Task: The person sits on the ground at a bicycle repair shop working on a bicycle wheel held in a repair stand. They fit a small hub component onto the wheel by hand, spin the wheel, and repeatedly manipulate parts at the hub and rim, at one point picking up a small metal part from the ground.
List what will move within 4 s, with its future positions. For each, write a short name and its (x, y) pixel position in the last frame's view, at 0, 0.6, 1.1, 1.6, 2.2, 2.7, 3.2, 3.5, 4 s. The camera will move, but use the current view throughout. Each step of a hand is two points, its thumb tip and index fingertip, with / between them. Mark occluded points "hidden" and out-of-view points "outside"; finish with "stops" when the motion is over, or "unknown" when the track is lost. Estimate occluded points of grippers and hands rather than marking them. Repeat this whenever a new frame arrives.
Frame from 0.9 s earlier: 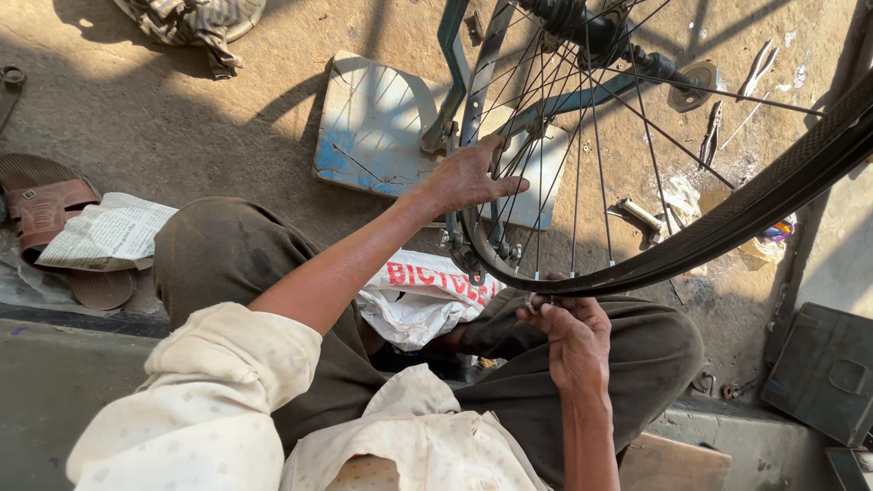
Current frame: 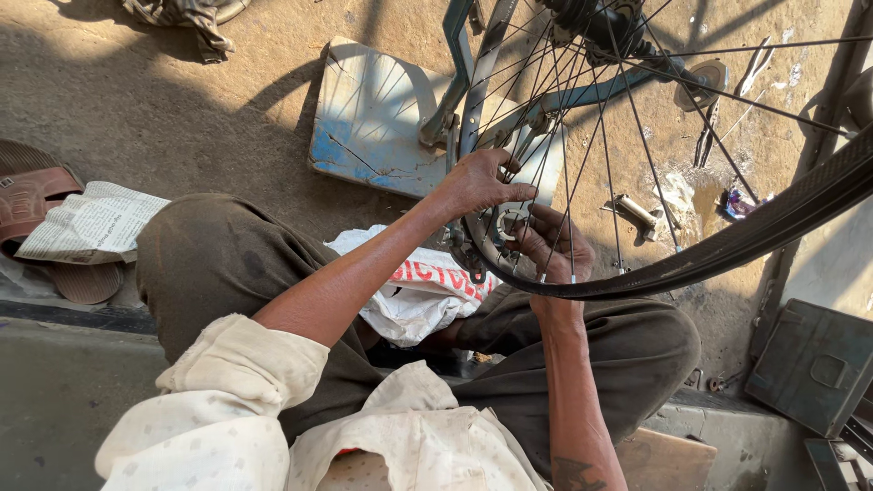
round metal spoke wrench: (517, 229) (502, 236) (505, 252) (494, 248) (502, 240) (532, 230) (540, 255) (537, 247) (506, 236)
left hand: (535, 197)/(513, 176) (518, 215)/(505, 224) (514, 245)/(493, 228) (510, 238)/(508, 237) (522, 231)/(495, 221) (530, 208)/(506, 172) (513, 189)/(497, 152) (538, 213)/(508, 198) (555, 216)/(513, 212)
right hand: (524, 231)/(530, 210) (510, 244)/(514, 227) (519, 252)/(521, 234) (511, 244)/(502, 231) (511, 250)/(514, 225) (542, 231)/(546, 216) (546, 260)/(557, 242) (544, 251)/(553, 233) (514, 237)/(517, 219)

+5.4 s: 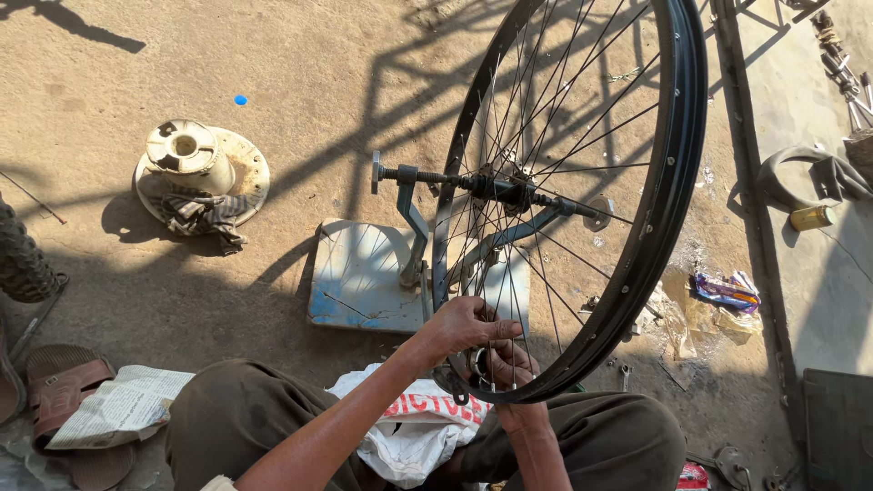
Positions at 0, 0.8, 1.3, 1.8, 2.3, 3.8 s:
black spoked bicycle wheel: (552, 184) (556, 187) (555, 186) (557, 192) (537, 216) (569, 242)
round metal spoke wrench: (482, 363) (555, 357) (494, 371) hidden hidden hidden
left hand: (517, 329)/(490, 322) (487, 348)/(475, 318) (499, 357)/(476, 310) (461, 305)/(439, 292) (443, 334)/(429, 346) (428, 342)/(436, 364)
right hand: (493, 352)/(485, 341) (578, 343)/(566, 338) (511, 354)/(498, 327) (492, 370)/(499, 335) (659, 361)/(645, 351) (460, 477)/(458, 461)

